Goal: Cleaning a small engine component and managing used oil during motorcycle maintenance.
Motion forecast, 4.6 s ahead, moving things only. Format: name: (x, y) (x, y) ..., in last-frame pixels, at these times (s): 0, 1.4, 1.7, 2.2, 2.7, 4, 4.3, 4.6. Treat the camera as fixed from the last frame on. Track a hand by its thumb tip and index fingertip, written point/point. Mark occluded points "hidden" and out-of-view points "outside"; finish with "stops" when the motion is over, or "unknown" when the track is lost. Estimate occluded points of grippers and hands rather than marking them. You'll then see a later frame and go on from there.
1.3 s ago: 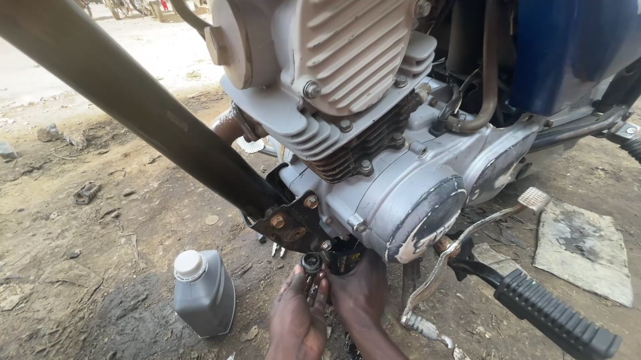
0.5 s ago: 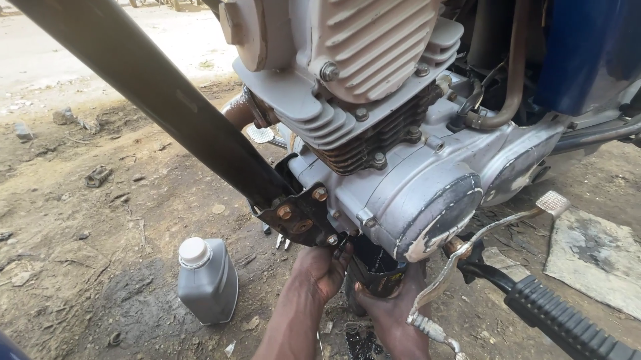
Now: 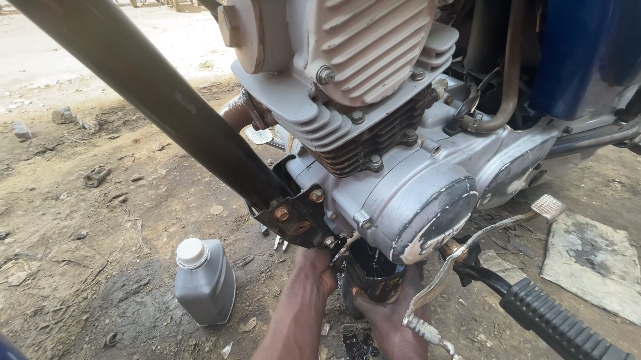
left hand: (327, 245)/(331, 231) (319, 253)/(323, 247) (320, 251)/(323, 247) (324, 249)/(321, 241) (325, 241)/(321, 234) (326, 248)/(321, 244) (327, 246)/(323, 248) (332, 243)/(328, 243)
right hand: (352, 286)/(393, 245) (353, 296)/(411, 257) (355, 294)/(407, 258) (354, 294)/(408, 251) (351, 294)/(405, 251) (356, 281)/(374, 260) (352, 291)/(392, 252) (354, 290)/(387, 256)

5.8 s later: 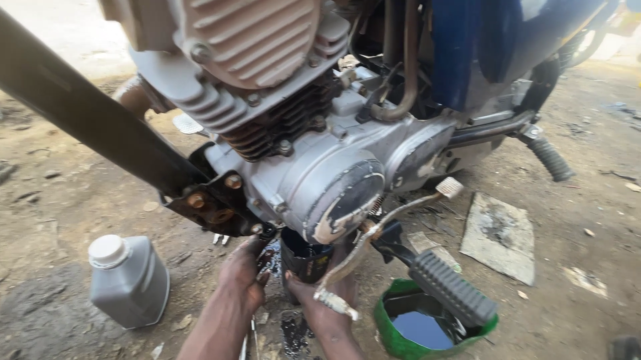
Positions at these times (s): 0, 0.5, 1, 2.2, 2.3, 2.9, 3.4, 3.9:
round metal drain plug with spring: (266, 232) (264, 234) (265, 235) (264, 241) (270, 253) (272, 232) (267, 227) (266, 228)
black cut-open oil bottle: (306, 258) (305, 257) (304, 252) (305, 264) (312, 278) (306, 253) stops
left hand: (259, 236)/(260, 238) (253, 238)/(262, 239) (256, 243)/(262, 239) (257, 214)/(267, 214) (255, 220)/(268, 221) (261, 231)/(270, 234) (257, 230)/(262, 229) (257, 230)/(266, 230)
right hand: (288, 276)/(336, 235) (287, 280)/(333, 244) (288, 279)/(335, 254) (273, 213)/(317, 181) (278, 224)/(321, 192) (287, 288)/(324, 253) (285, 272)/(320, 245) (280, 261)/(310, 243)

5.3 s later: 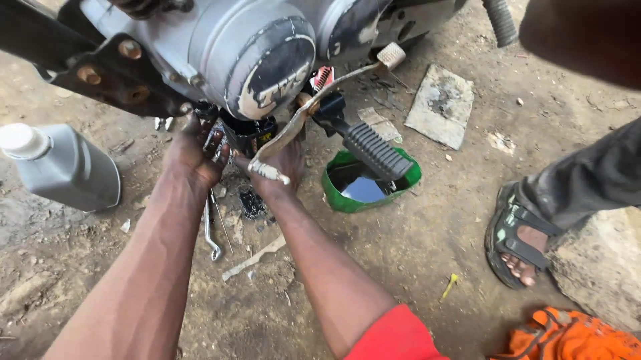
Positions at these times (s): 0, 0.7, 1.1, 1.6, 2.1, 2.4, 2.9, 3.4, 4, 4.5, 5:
round metal drain plug with spring: (204, 112) (204, 117) (206, 116) (200, 113) (204, 112) (205, 115) (204, 127) (209, 145) (211, 120) (216, 128) (209, 128)
left hand: (190, 120)/(204, 115) (189, 116)/(210, 118) (192, 121)/(207, 125) (192, 122)/(193, 118) (190, 113)/(194, 109) (194, 112)/(198, 111) (190, 140)/(198, 132) (198, 158)/(201, 147) (205, 135)/(206, 125) (205, 140)/(208, 131) (202, 140)/(204, 128)
right hand: (236, 158)/(292, 116) (228, 145)/(295, 127) (242, 142)/(300, 124) (229, 156)/(282, 120) (231, 160)/(281, 123) (232, 159)/(282, 120) (219, 169)/(264, 125) (243, 180)/(259, 129) (272, 178)/(258, 134) (288, 170)/(260, 141) (290, 164)/(262, 151)

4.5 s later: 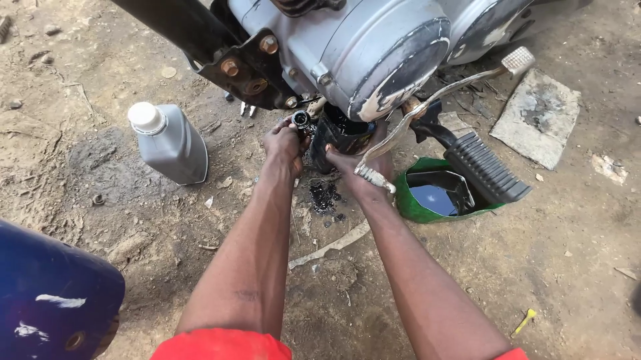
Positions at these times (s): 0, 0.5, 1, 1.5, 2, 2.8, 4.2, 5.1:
round metal drain plug with spring: (301, 120) (295, 120) (294, 119) (301, 110) (286, 120) (284, 163) (329, 208) (334, 211)
black cut-open oil bottle: (340, 137) (336, 132) (338, 132) (337, 132) (332, 126) (318, 134) stops
thin wire with coiled hook end: (295, 212) (295, 212) (295, 212) (295, 212) (295, 212) hidden (376, 229) (377, 228)
left hand: (289, 131)/(293, 122) (288, 131)/(290, 119) (285, 128)/(284, 117) (293, 116)/(286, 109) (277, 122)/(275, 124) (279, 166)/(278, 165) (315, 209)/(319, 203) (326, 210)/(330, 198)
right hand: (365, 169)/(341, 137) (369, 164)/(342, 148) (370, 161)/(345, 157) (365, 141)/(363, 147) (317, 129)/(349, 119) (309, 232)/(308, 235) (347, 222)/(352, 221) (354, 224)/(354, 225)

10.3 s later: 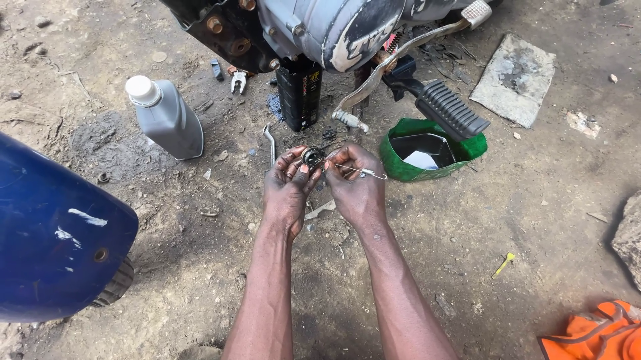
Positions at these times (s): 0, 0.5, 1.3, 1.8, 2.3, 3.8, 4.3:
round metal drain plug with spring: (312, 157) (314, 157) (315, 159) (316, 159) (316, 160) (307, 155) (331, 149)
green cut-down plastic tub: (429, 150) (429, 150) (429, 150) (429, 150) (429, 150) (430, 152) (404, 152)
thin wire with coiled hook end: (360, 170) (363, 170) (358, 173) (357, 171) (358, 171) (336, 198) (336, 198)
left hand: (305, 167)/(303, 149) (306, 166)/(304, 148) (307, 166)/(308, 151) (309, 165)/(309, 150) (308, 164)/(308, 149) (304, 163)/(299, 153) (330, 162)/(323, 139)
right hand: (332, 163)/(332, 163) (335, 162)/(336, 163) (332, 164)/(331, 165) (331, 163)/(329, 165) (332, 165)/(332, 165) (467, 156)/(470, 167) (437, 169)/(447, 173)

